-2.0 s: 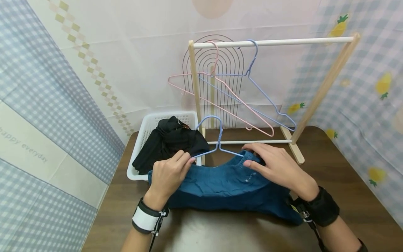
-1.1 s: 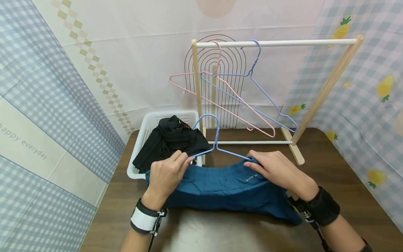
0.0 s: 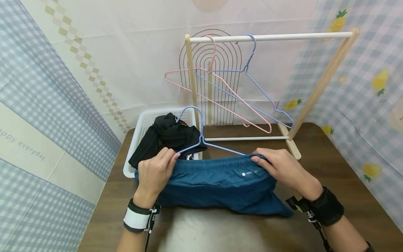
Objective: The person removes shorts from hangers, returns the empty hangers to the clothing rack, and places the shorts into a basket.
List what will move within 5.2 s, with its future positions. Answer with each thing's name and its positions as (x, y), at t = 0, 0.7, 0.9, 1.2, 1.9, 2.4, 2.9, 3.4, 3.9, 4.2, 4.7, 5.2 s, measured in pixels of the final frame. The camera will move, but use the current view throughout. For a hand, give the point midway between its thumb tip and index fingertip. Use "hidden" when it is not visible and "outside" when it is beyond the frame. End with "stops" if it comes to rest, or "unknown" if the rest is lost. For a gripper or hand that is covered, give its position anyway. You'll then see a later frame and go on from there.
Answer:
blue wire hanger: (202, 143) (198, 142) (198, 143) (199, 142) (200, 142) (197, 142) (193, 140) (188, 140) (177, 131) (183, 134) (191, 136) (194, 138)
left hand: (176, 158) (174, 156) (176, 156) (177, 153) (177, 153) (173, 152) (171, 150) (167, 150) (162, 148) (166, 147) (171, 149) (173, 151)
right hand: (253, 159) (260, 160) (262, 159) (265, 159) (269, 158) (271, 157) (272, 156) (271, 161) unknown

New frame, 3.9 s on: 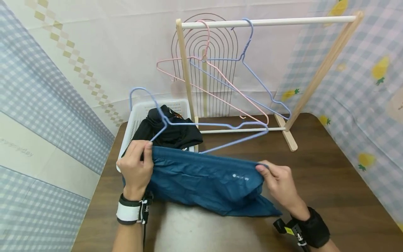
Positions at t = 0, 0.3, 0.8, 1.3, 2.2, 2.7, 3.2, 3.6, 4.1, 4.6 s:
teal shorts: (201, 181) (205, 180) (206, 181) (202, 183) (197, 193) (200, 195) stops
blue wire hanger: (170, 126) (177, 128) (185, 131) (189, 133) (200, 142) (207, 145) (207, 147) (209, 146) (215, 144) (225, 141)
left hand: (155, 144) (159, 143) (165, 145) (167, 146) (173, 151) (179, 153) (177, 153) (177, 156) (174, 159) (160, 161)

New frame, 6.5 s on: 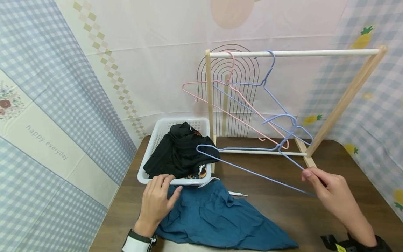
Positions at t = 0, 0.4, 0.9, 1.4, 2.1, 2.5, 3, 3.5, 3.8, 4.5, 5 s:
blue wire hanger: (277, 150) (285, 151) (295, 154) (299, 155) (307, 159) (316, 159) (346, 140) (384, 110) (382, 97) (323, 78) (299, 75)
left hand: (178, 181) (184, 157) (196, 117) (209, 101) (215, 101) stops
right hand: (304, 175) (313, 178) (322, 182) (328, 184) (337, 193) (346, 194) (376, 180) outside outside (352, 109) (325, 101)

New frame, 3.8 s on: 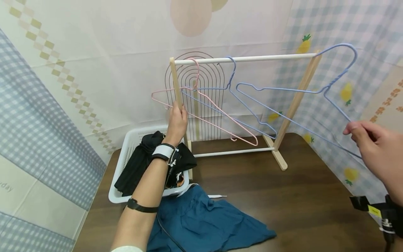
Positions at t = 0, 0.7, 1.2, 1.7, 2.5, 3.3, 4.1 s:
blue wire hanger: (323, 93) (277, 79) (258, 78) (252, 81) (248, 88) stops
right hand: (347, 128) (303, 105) (282, 99) (275, 101) (271, 107) (271, 112) (272, 113)

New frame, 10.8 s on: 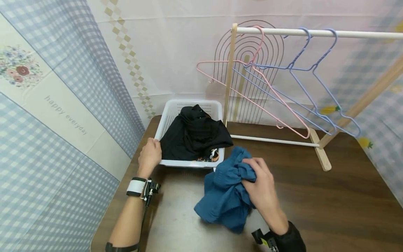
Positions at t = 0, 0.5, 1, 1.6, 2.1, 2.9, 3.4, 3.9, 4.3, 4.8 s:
teal shorts: (228, 190) (235, 137) (209, 112) (195, 91) (190, 93) (189, 113) (189, 126) (189, 129) stops
right hand: (243, 168) (250, 119) (220, 89) (204, 67) (195, 69) (189, 91) (189, 107) (189, 115) (187, 119) (188, 116)

